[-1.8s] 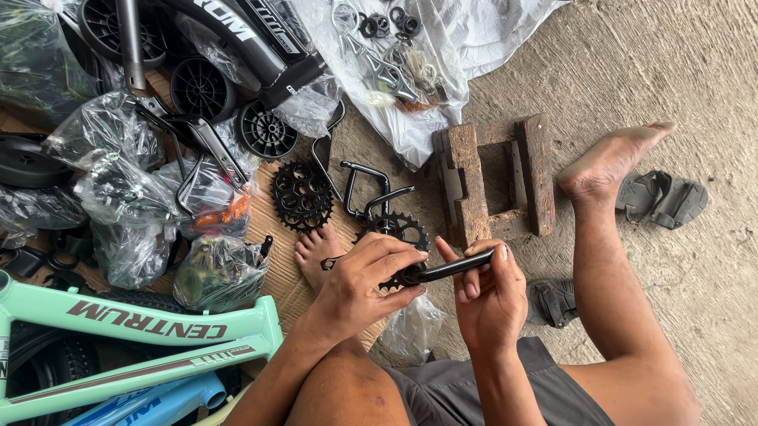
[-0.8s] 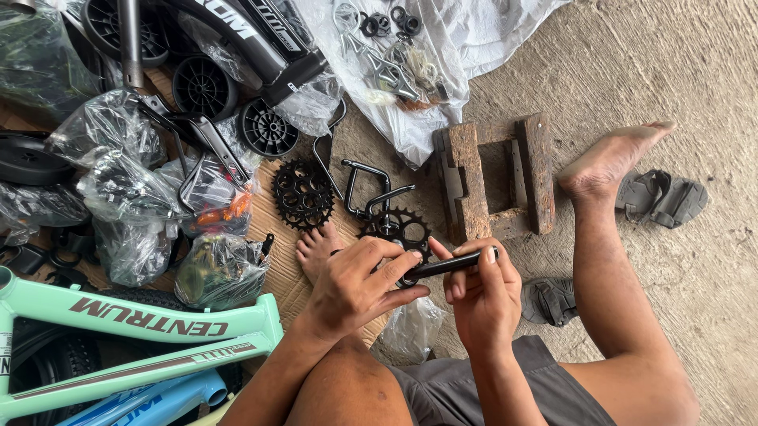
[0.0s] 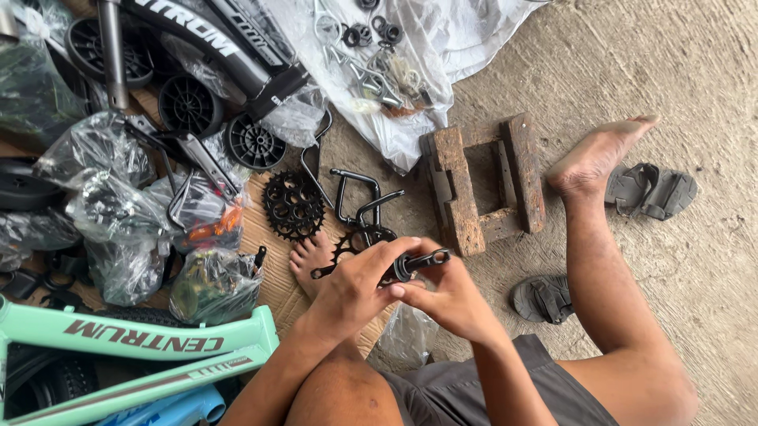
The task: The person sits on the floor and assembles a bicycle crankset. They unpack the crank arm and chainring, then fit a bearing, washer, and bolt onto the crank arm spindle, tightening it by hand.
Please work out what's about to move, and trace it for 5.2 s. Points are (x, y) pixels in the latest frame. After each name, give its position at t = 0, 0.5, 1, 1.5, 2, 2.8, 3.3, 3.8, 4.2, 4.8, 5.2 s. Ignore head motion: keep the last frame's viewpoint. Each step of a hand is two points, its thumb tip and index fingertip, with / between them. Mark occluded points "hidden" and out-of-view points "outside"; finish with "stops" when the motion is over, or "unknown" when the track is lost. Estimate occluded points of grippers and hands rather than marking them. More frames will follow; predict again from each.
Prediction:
black crank arm: (405, 267) (373, 259) (350, 244) (343, 251) (348, 267) (341, 259) (352, 275) (376, 278) (483, 264) (624, 216) (620, 193)
black toothed chainring: (362, 248) (339, 241) (317, 230) (319, 238) (325, 252) (347, 259) (343, 267) (378, 311) (449, 346) (585, 293) (577, 239)
black bearing ring: (402, 269) (403, 244) (369, 207) (356, 157) (412, 52) (383, 39) stops
black bearing cone nut: (361, 34) (361, 34) (361, 34) (361, 34) (361, 34) (371, 97) (375, 233) (399, 280) (545, 295) (690, 264) (625, 230)
left hand: (414, 285)/(411, 235) (390, 269)/(373, 216) (362, 247)/(347, 222) (345, 250)/(339, 241) (351, 264)/(344, 252) (348, 254)/(347, 243) (361, 274)/(344, 225) (388, 279)/(400, 235) (487, 282)/(508, 239) (639, 259)/(633, 196) (570, 236)/(572, 172)
right hand: (395, 291)/(397, 258) (390, 266)/(383, 245) (367, 239)/(354, 219) (360, 179)/(347, 168) (408, 69)/(419, 45) (387, 103)/(384, 88) (391, 232)/(380, 220) (406, 278)/(390, 256) (544, 263)/(512, 261) (746, 203)/(679, 247) outside

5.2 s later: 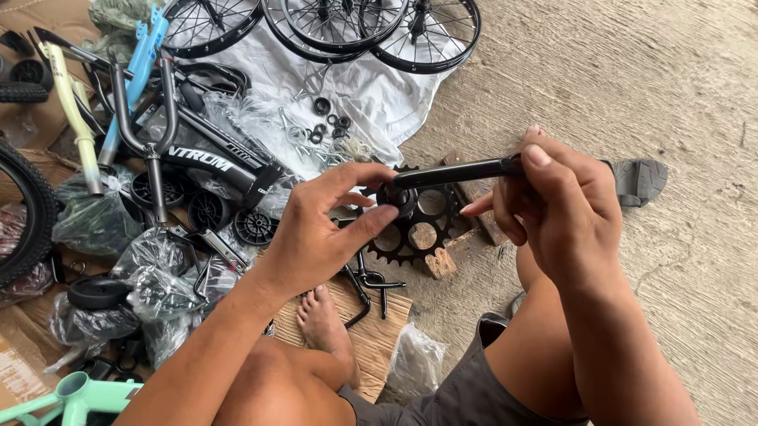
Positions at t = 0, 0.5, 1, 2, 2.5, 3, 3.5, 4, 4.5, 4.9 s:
black crank arm: (415, 180) (406, 195) (399, 216) (419, 225) (421, 221) (399, 204) (417, 196) (419, 194) (427, 221) (424, 219)
black toothed chainring: (410, 218) (406, 238) (404, 272) (399, 279) (401, 280) (387, 265) (384, 237) (401, 254) (398, 278) (396, 277)
black bearing cone nut: (397, 198) (381, 214) (364, 238) (352, 256) (351, 255) (346, 231) (384, 215) (386, 216) (380, 242) (381, 239)
left hand: (395, 215)/(393, 177) (409, 231)/(401, 193) (422, 247)/(401, 218) (436, 251)/(410, 218) (439, 247)/(413, 210) (422, 217)/(406, 197) (359, 234)/(370, 187) (410, 241)/(400, 226) (412, 264)/(399, 247) (408, 258)/(400, 243)
right hand: (539, 151)/(523, 195) (543, 147)/(505, 190) (400, 281)/(393, 225) (414, 273)/(405, 246) (415, 271)/(401, 232) (398, 248)/(392, 209) (413, 223)/(398, 190) (417, 231)/(408, 182) (409, 263)/(400, 215) (413, 258)/(407, 203)

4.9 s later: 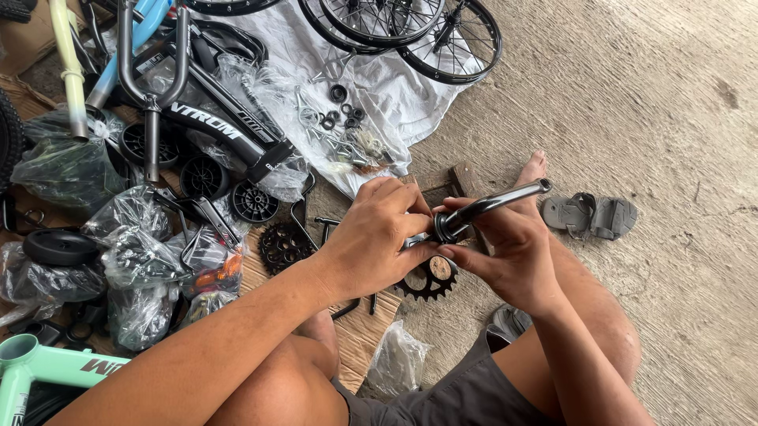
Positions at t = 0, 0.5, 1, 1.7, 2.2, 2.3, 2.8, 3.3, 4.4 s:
black crank arm: (462, 218) (461, 206) (465, 224) (441, 233) (384, 215) (365, 215) (323, 249) (307, 240) (316, 216)
black toothed chainring: (425, 270) (430, 264) (421, 276) (408, 279) (359, 265) (342, 260) (321, 233) (304, 232) (297, 212)
black bearing cone nut: (447, 227) (446, 216) (453, 227) (495, 220) (486, 213) (453, 202) (358, 167) (365, 184) (365, 184)
flat metal washer: (327, 123) (327, 123) (327, 123) (327, 123) (327, 123) (327, 123) (327, 123) (326, 129) (285, 198)
left hand: (439, 253)/(432, 237) (439, 247)/(432, 227) (435, 259)/(426, 236) (423, 263)/(420, 243) (367, 245)/(361, 230) (342, 245)/(337, 232) (315, 262)/(314, 238) (295, 258)/(298, 231) (307, 231)/(296, 203)
right hand: (445, 253)/(448, 200) (449, 237)/(464, 201) (453, 245)/(477, 202) (508, 230)/(524, 191) (498, 215)/(501, 203) (443, 210)/(452, 194) (382, 193)/(372, 180) (341, 148)/(334, 129) (303, 226)/(303, 210)

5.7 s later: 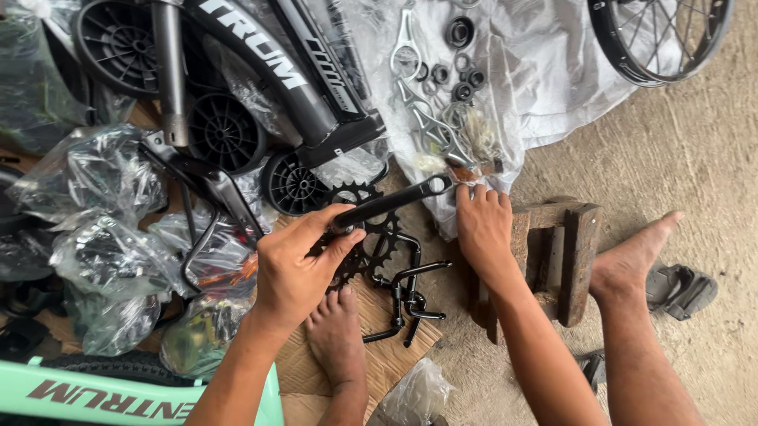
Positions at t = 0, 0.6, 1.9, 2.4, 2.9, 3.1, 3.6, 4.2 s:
black crank arm: (361, 213) (365, 231) outside outside outside outside outside outside
black toothed chainring: (359, 227) (349, 216) outside outside outside outside outside outside
left hand: (358, 232)/(347, 207) (356, 237)/(350, 210) outside outside outside outside outside outside
right hand: (470, 210)/(467, 196) (449, 222)/(448, 214) outside outside outside outside outside outside

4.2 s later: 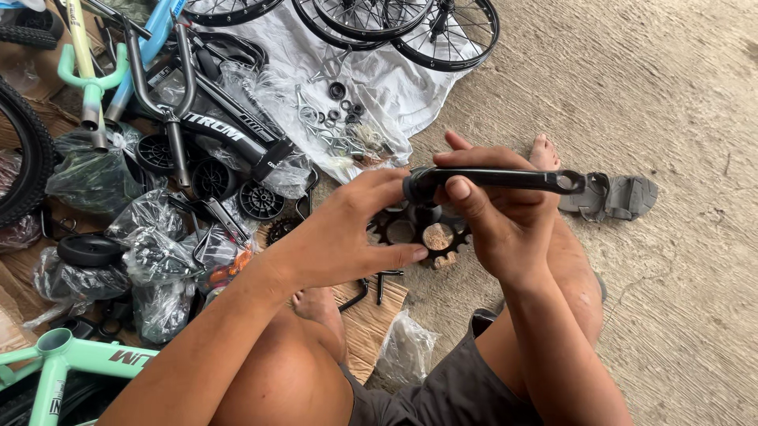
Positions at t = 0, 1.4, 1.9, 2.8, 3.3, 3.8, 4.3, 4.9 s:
black crank arm: (441, 179) (470, 173) (538, 151) (478, 145) (416, 127) (464, 128) (472, 140) (473, 146)
black toothed chainring: (422, 227) (452, 220) (484, 217) (460, 197) (426, 162) (458, 187) stops
black bearing cone nut: (419, 187) (451, 183) (525, 166) (463, 188) (424, 155) (458, 170) stops
flat metal washer: hidden (448, 213) (486, 212) hidden hidden hidden hidden hidden
left hand: (422, 252)/(423, 185) (419, 212)/(431, 170) (415, 223)/(413, 240) (413, 221)/(400, 232) (401, 210)/(383, 220) (417, 237)/(373, 243) (412, 239)/(376, 230) (407, 236)/(359, 242)
right hand: (450, 179)/(446, 156) (512, 164)/(491, 153) (614, 129)/(569, 133) (521, 150)/(514, 126) (498, 165)/(485, 147) (538, 194)/(530, 171) (542, 217)/(545, 198) (542, 225)/(542, 200)

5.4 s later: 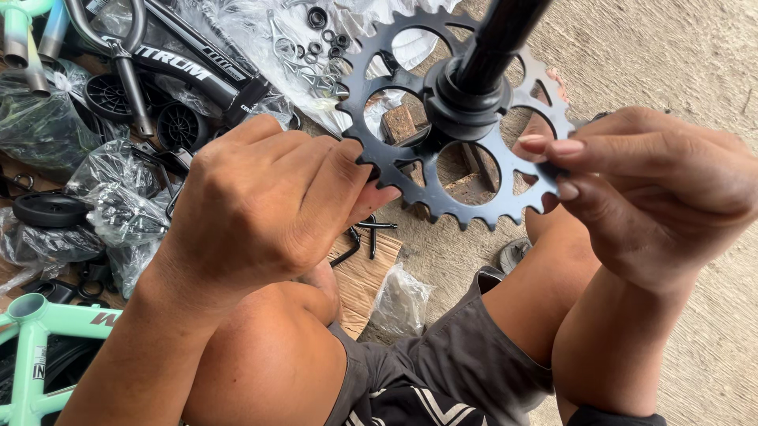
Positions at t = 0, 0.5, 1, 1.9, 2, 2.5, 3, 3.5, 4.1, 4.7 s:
black crank arm: (488, 57) (504, 70) (525, 81) (543, 146) (547, 175) (498, 216) (474, 211) (474, 210) (479, 198) (478, 196)
black toothed chainring: (459, 116) (466, 123) (468, 132) (475, 164) (480, 177) (464, 217) (446, 226) (442, 219) (444, 214) (447, 223)
black bearing cone nut: (467, 96) (475, 108) (483, 119) (482, 158) (485, 173) (460, 213) (440, 221) (437, 213) (438, 208) (439, 206)
left hand: (396, 189)/(346, 171) (400, 187)/(345, 168) (407, 192)/(356, 166) (389, 208)/(395, 117) (381, 227)/(399, 96) (446, 261)/(479, 171) (429, 250)/(456, 190) (425, 241)/(456, 173) (441, 238)/(445, 185) (455, 238)/(450, 183)
right hand: (566, 161)/(569, 141) (567, 168)/(572, 147) (594, 210)/(589, 172) (555, 189)/(536, 135) (520, 214)/(515, 168) (463, 247)/(466, 203) (442, 245)/(446, 201) (444, 242)/(449, 198) (445, 230)/(452, 188) (449, 224)/(454, 192)

